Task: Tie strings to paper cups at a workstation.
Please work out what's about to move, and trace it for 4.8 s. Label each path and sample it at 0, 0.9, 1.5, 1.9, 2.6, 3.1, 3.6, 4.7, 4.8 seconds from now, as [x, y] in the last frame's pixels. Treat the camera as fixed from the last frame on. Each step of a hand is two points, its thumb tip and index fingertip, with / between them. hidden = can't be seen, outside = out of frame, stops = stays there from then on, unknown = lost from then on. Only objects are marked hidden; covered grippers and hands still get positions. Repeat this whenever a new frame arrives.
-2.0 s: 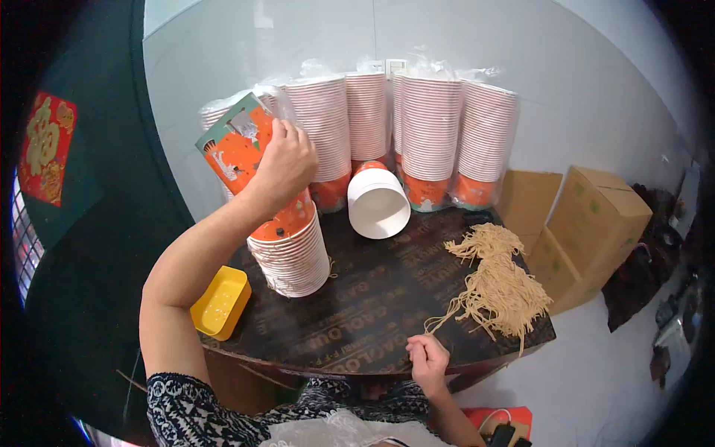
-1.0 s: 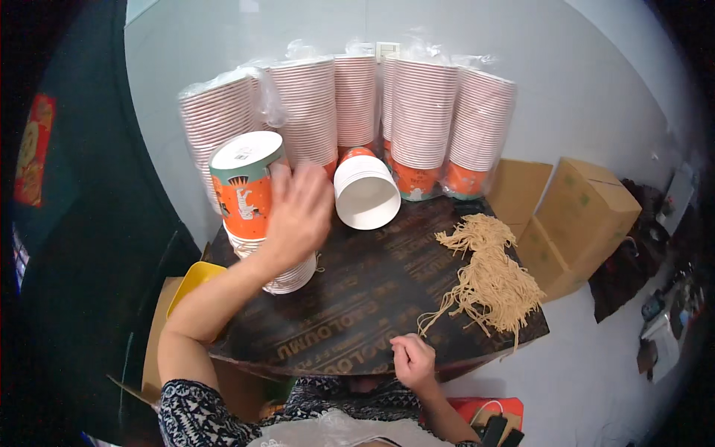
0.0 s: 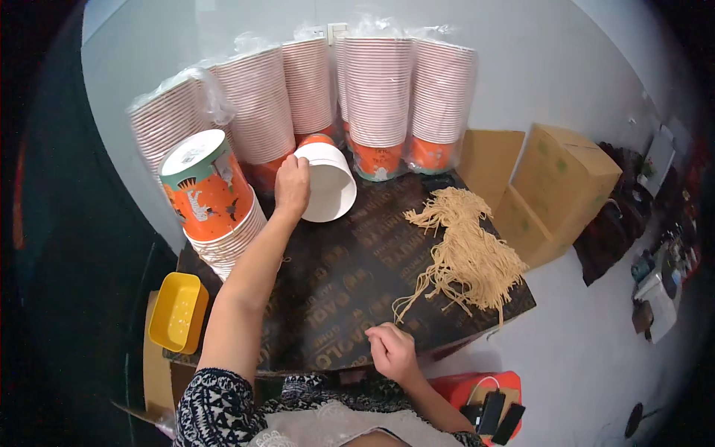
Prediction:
orange printed paper cup: [326, 190] [348, 247] [341, 281] [321, 286] [313, 287] [315, 285] [318, 286] [327, 284] [327, 284]
left hand: [302, 172]/[303, 166] [305, 227]/[313, 215] [305, 233]/[315, 236] [321, 296]/[319, 261] [324, 304]/[320, 300] [327, 319]/[322, 313] [325, 323]/[320, 317] stops
right hand: [375, 334]/[370, 332] [384, 332]/[381, 326] [364, 323]/[361, 313] [361, 310]/[359, 309] [345, 318]/[340, 306] [335, 324]/[332, 308] [330, 330]/[331, 317] [329, 334]/[333, 327] [331, 336]/[334, 327]

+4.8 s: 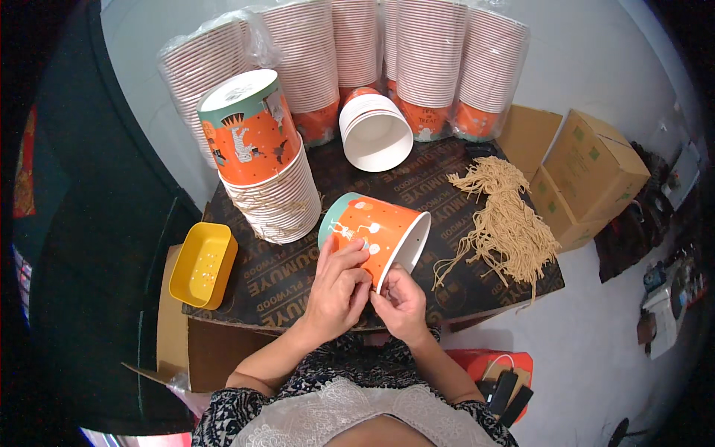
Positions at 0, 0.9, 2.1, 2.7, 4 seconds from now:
left hand: [367, 282]/[365, 276] [370, 286]/[368, 280] [339, 286]/[339, 279] [362, 282]/[357, 276] [361, 284]/[356, 279]
right hand: [370, 294]/[375, 285] [371, 295]/[373, 281] [386, 277]/[387, 272] [369, 290]/[375, 284] [371, 290]/[376, 281]

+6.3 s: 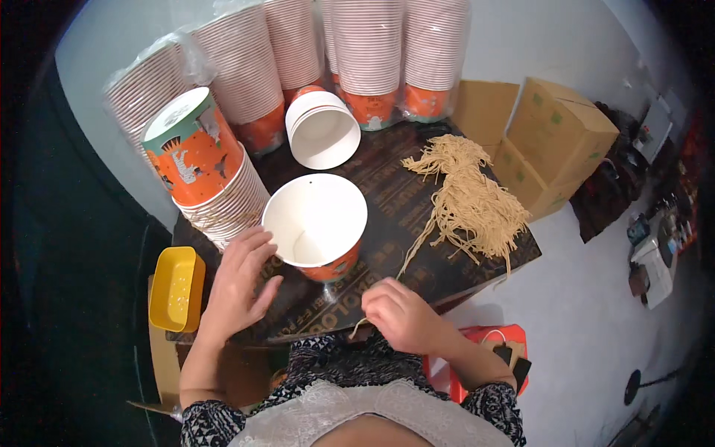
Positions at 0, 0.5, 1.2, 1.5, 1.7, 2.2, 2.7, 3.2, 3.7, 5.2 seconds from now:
piece of tan twine: [363, 321] [365, 289] [357, 292] [361, 275] [360, 271] [353, 265] [351, 267] [354, 261] [358, 251] [355, 243]
left hand: [272, 280]/[271, 252] [319, 280]/[324, 259] [344, 291]/[338, 287] [313, 248]/[309, 243] [316, 245]/[311, 241] [332, 256]/[344, 240] [334, 260]/[331, 260] [349, 255]/[345, 261] [358, 259]/[357, 257] [354, 250]/[349, 244]
right hand: [369, 316]/[371, 314] [376, 289]/[374, 280] [360, 294]/[360, 287] [362, 276]/[367, 284] [362, 272]/[366, 280] [354, 269]/[358, 271] [355, 269]/[358, 271] [357, 263]/[357, 265] [374, 262]/[367, 261] [359, 255]/[360, 251]

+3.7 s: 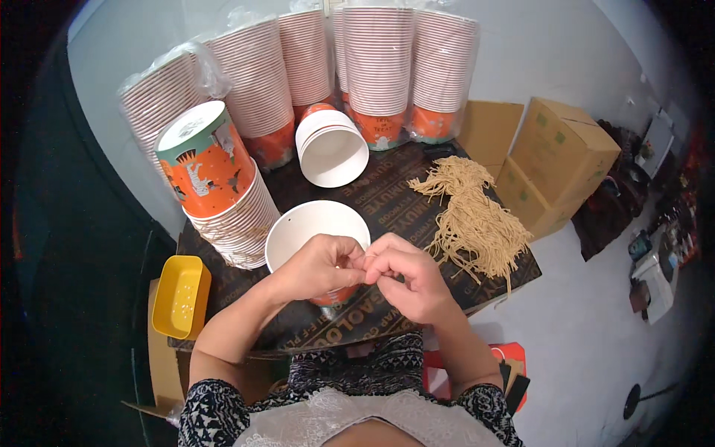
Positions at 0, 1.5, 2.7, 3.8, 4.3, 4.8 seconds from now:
piece of tan twine: [365, 269] [362, 261] [357, 257] [354, 271] [355, 267] [350, 271]
left hand: [364, 277]/[363, 275] [360, 268]/[356, 262] [350, 269]/[341, 262] [341, 282]/[340, 277] [346, 274]/[343, 269] [337, 271]/[330, 269]
right hand: [380, 280]/[374, 279] [365, 272]/[367, 270] [361, 263]/[357, 254] [359, 267]/[361, 267] [358, 265]/[360, 264] [354, 274]/[357, 272]

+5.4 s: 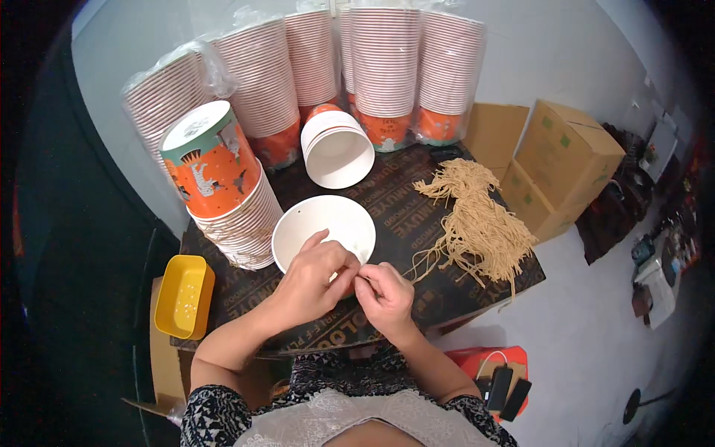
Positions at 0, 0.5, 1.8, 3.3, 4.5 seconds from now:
orange printed paper cup: [325, 242] [325, 242] [366, 258] [324, 245] [324, 245]
piece of tan twine: [359, 274] [358, 272] [419, 225] [375, 243] [374, 235]
left hand: [349, 273]/[348, 271] [350, 276]/[350, 270] [305, 273]/[321, 261] [367, 314]/[359, 311] [325, 295]/[323, 298]
right hand: [356, 276]/[360, 272] [362, 275]/[357, 275] [430, 225]/[425, 226] [371, 311]/[369, 298] [367, 279]/[374, 285]

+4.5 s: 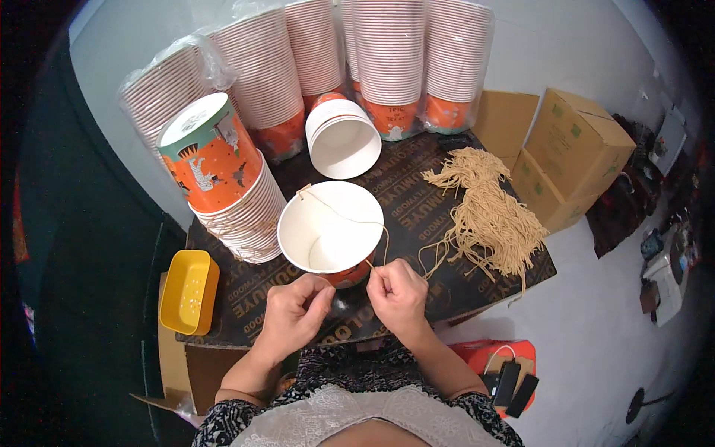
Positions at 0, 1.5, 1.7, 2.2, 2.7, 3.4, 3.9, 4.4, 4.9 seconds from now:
piece of tan twine: [381, 227] [370, 219] [369, 220] [313, 221] [314, 213] [309, 217] [313, 217] [324, 216] [361, 250]
left hand: [329, 290]/[328, 293] [365, 261]/[352, 268] [369, 258]/[361, 265] [377, 261]/[370, 262] [372, 254]/[370, 250] [376, 251]/[371, 249] [371, 259]/[365, 256] [370, 254]/[358, 248] [355, 241]/[349, 244]
right hand: [374, 272]/[381, 279] [367, 270]/[370, 267] [379, 267]/[377, 260] [385, 251]/[369, 235] [390, 254]/[385, 240] [380, 256]/[383, 251] [383, 250]/[381, 241] [378, 254]/[377, 247] [383, 270]/[387, 269]

